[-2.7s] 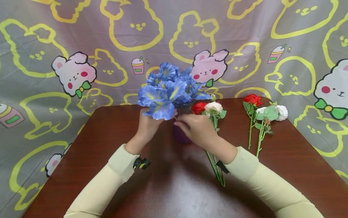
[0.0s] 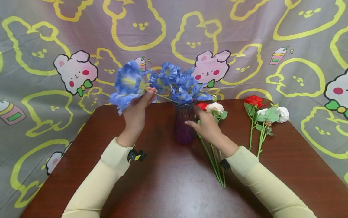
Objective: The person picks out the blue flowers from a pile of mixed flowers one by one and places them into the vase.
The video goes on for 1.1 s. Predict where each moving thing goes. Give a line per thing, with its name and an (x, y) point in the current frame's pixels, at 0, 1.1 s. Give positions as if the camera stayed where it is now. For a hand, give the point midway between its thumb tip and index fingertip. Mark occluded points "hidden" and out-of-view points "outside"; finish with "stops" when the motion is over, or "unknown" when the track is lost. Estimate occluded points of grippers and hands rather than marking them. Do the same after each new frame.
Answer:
blue iris flower: (132, 85) (158, 92)
left hand: (152, 90) (170, 97)

